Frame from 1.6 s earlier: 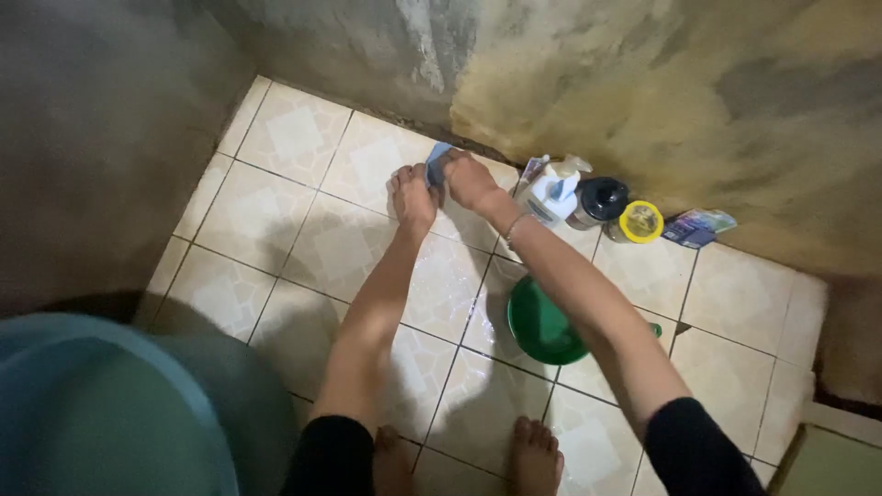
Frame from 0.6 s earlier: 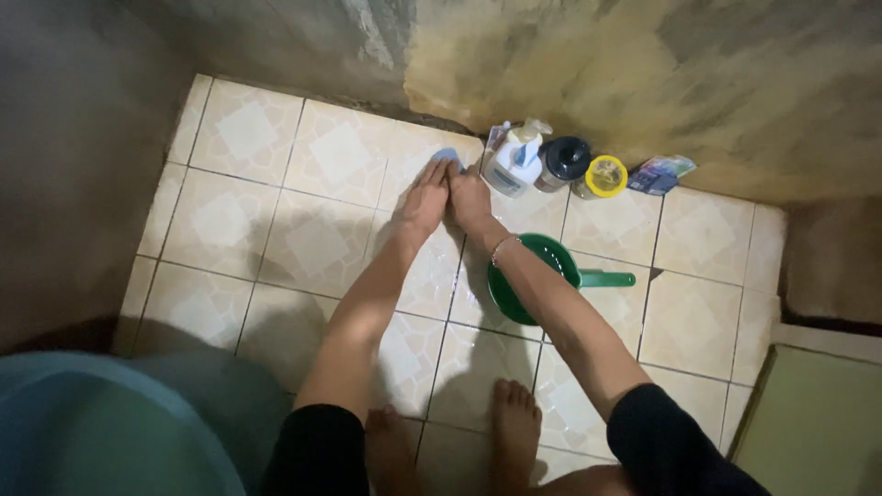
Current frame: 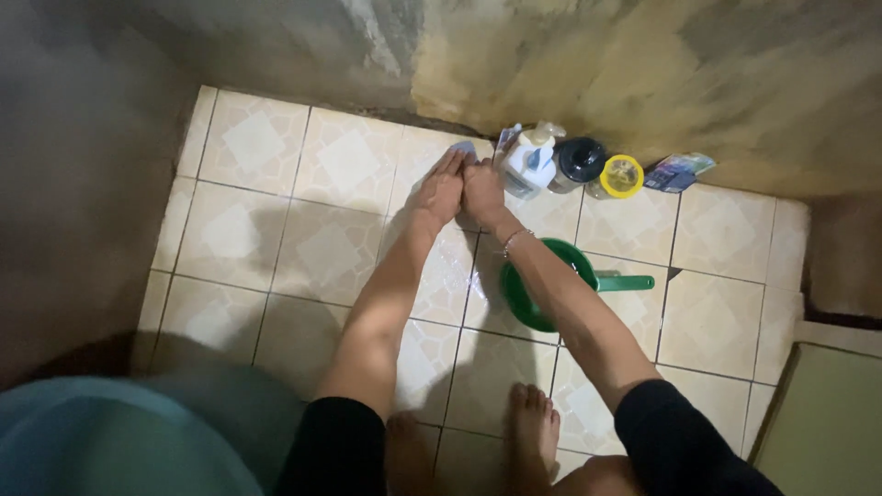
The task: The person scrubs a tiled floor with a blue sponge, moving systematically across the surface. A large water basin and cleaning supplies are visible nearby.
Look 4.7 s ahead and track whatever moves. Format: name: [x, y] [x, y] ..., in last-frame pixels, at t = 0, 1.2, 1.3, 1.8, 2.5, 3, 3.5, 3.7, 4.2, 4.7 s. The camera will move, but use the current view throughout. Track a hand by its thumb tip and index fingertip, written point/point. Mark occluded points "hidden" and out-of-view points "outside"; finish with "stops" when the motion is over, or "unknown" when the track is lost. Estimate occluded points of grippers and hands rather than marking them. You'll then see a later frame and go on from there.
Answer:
blue scrubbing sponge: [464, 154] [410, 139] [413, 143] [467, 136] [458, 127] [435, 126] [452, 126] [411, 125] [394, 188] [413, 280]
left hand: [457, 200]/[466, 159] [400, 138]/[409, 126] [406, 145]/[414, 134] [454, 148]/[463, 132] [442, 142]/[450, 129] [419, 139]/[424, 129] [440, 135]/[447, 125] [396, 133]/[406, 122] [386, 190]/[394, 184] [397, 285]/[409, 267]
right hand: [469, 173]/[470, 157] [421, 140]/[425, 149] [422, 141]/[419, 151] [474, 151]/[466, 131] [452, 142]/[451, 136] [428, 141]/[427, 134] [448, 139]/[447, 130] [415, 136]/[410, 131] [398, 197]/[398, 192] [423, 296]/[417, 276]

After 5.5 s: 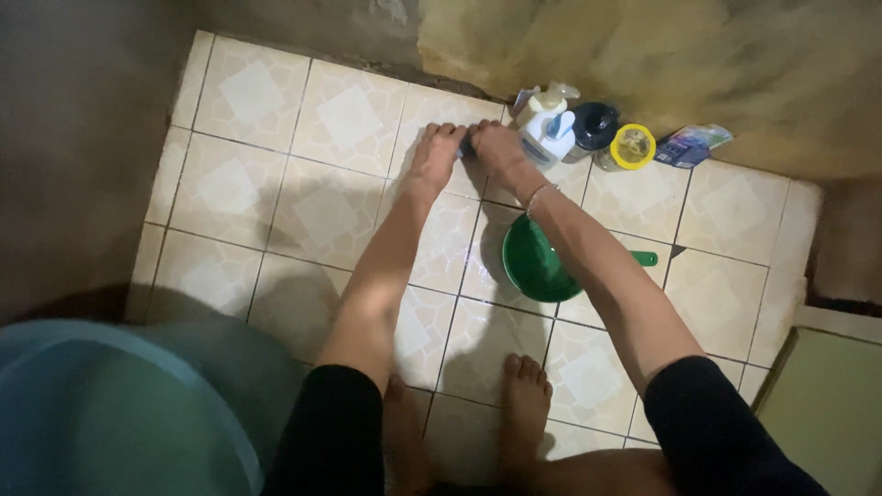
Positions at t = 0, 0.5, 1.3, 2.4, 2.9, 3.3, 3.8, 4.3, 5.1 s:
blue scrubbing sponge: [466, 143] [463, 138] [406, 203] [309, 83] [347, 82] [383, 96] [390, 167] [378, 236] [333, 179]
left hand: [454, 152]/[462, 134] [455, 141]/[465, 125] [395, 217]/[397, 198] [308, 102]/[303, 90] [347, 99]/[340, 84] [378, 109]/[374, 91] [381, 181]/[384, 162] [368, 249]/[371, 230] [326, 194]/[328, 179]
right hand: [487, 150]/[479, 139] [485, 134]/[480, 133] [428, 208]/[420, 192] [333, 82]/[309, 64] [377, 95]/[381, 99] [400, 94]/[389, 86] [405, 173]/[407, 162] [395, 242]/[388, 230] [349, 186]/[340, 178]

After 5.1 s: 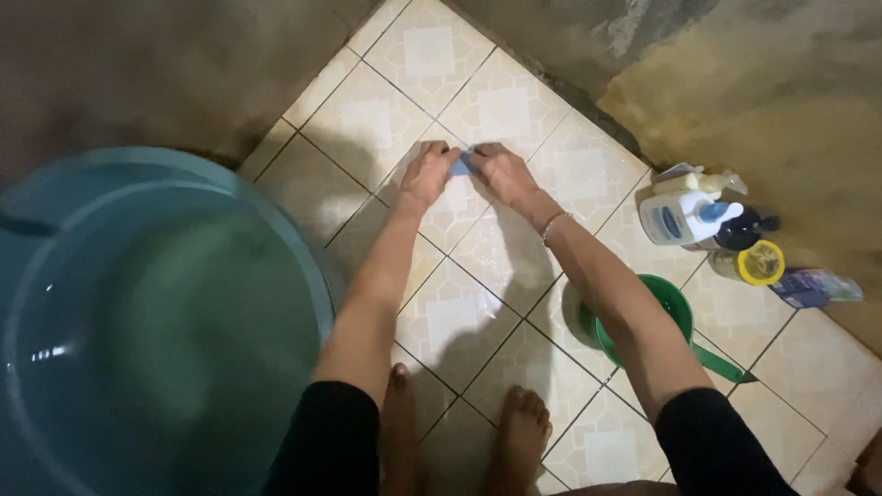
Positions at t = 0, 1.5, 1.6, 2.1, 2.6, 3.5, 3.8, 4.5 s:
blue scrubbing sponge: [463, 163] [457, 164] [458, 178] [463, 244] [464, 223] [442, 131] [466, 162] [523, 223]
left hand: [448, 172]/[458, 160] [441, 166]/[448, 161] [444, 180]/[450, 173] [449, 255]/[456, 237] [454, 235]/[454, 209] [435, 145]/[434, 125] [459, 176]/[459, 153] [509, 233]/[517, 210]
right hand: [476, 175]/[471, 165] [466, 171]/[461, 161] [468, 185]/[461, 175] [472, 260]/[470, 246] [473, 235]/[469, 222] [453, 130]/[449, 121] [485, 167]/[478, 164] [526, 238]/[530, 222]

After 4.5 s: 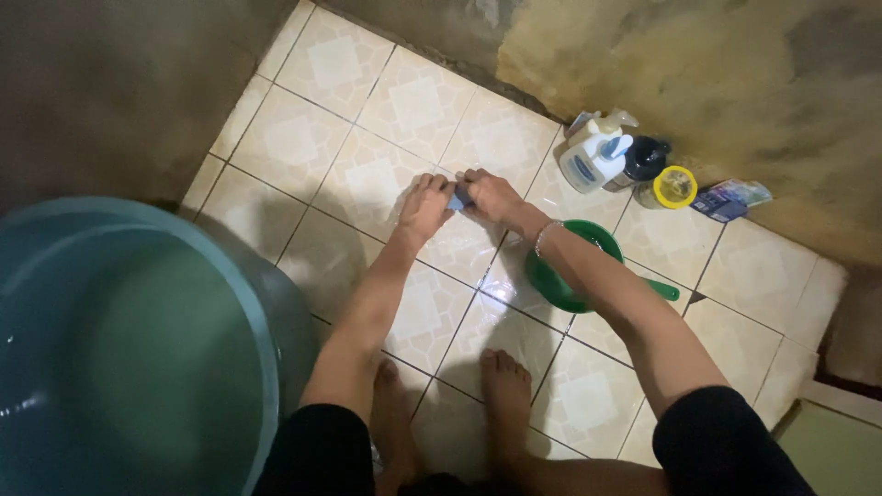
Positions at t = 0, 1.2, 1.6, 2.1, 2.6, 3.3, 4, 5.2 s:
blue scrubbing sponge: [459, 198] [408, 67] [406, 83] [414, 156] [401, 222] [395, 179] [350, 158] [318, 164]
left hand: [450, 211]/[453, 188] [407, 82]/[406, 61] [404, 94]/[402, 74] [413, 168]/[410, 146] [406, 233]/[389, 215] [391, 183]/[380, 170] [340, 154]/[342, 152] [326, 148]/[326, 149]
right hand: [463, 211]/[464, 195] [408, 77]/[412, 54] [417, 89]/[421, 86] [427, 166]/[424, 150] [413, 221]/[405, 215] [400, 193]/[398, 185] [350, 176]/[348, 159] [299, 165]/[299, 165]

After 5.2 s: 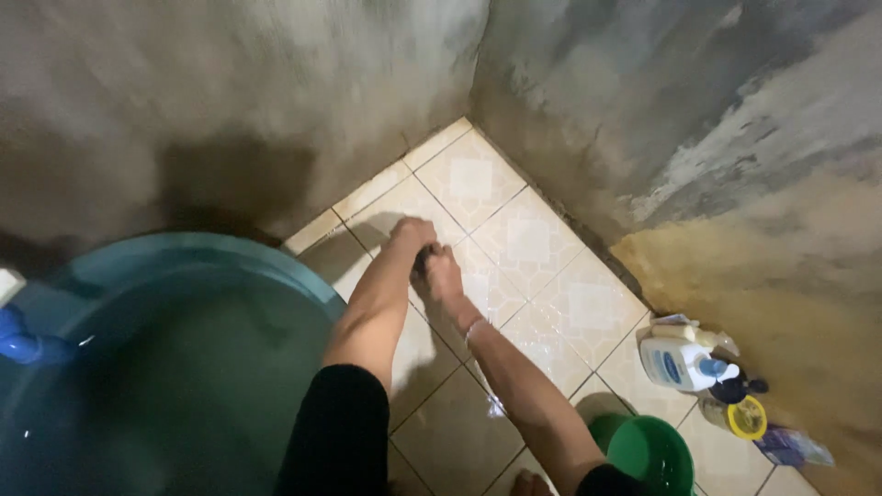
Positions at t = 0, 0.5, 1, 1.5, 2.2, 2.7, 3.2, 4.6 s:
blue scrubbing sponge: [426, 256] [415, 229] [361, 213] [433, 204] [431, 209] [461, 175] [467, 140] [506, 258]
left hand: [433, 241]/[429, 239] [401, 220]/[417, 217] [373, 211]/[370, 210] [429, 184]/[427, 189] [431, 190]/[427, 190] [444, 173]/[449, 171] [459, 134]/[454, 143] [505, 274]/[508, 259]
right hand: [420, 257]/[419, 257] [409, 250]/[421, 229] [372, 243]/[377, 225] [429, 221]/[439, 205] [429, 218]/[432, 206] [461, 187]/[466, 172] [477, 149]/[483, 158] [517, 284]/[518, 264]

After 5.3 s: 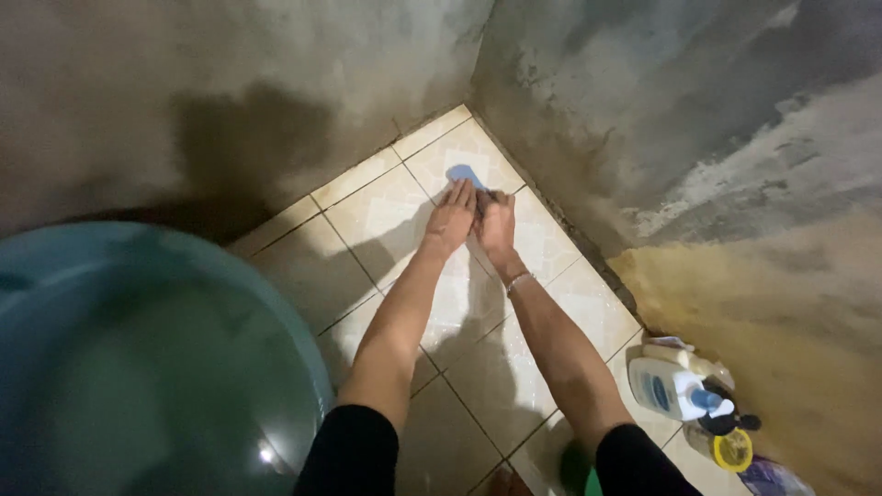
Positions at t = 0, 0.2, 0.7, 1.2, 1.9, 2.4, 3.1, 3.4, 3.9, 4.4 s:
blue scrubbing sponge: [469, 183] [465, 147] [459, 116] [368, 165] [381, 150] [434, 113] [484, 149] [522, 194] [535, 225] [471, 256]
left hand: [464, 213]/[474, 190] [459, 182]/[469, 154] [454, 145]/[463, 124] [372, 197]/[376, 176] [386, 198]/[387, 159] [437, 159]/[439, 124] [472, 193]/[486, 163] [507, 241]/[522, 210] [525, 258]/[536, 239] [459, 250]/[473, 239]
right hand: [470, 218]/[474, 190] [470, 174]/[471, 158] [458, 134]/[462, 130] [376, 185]/[374, 179] [394, 184]/[388, 158] [441, 149]/[446, 139] [494, 166]/[492, 161] [525, 216]/[528, 211] [526, 241]/[528, 232] [471, 276]/[470, 256]

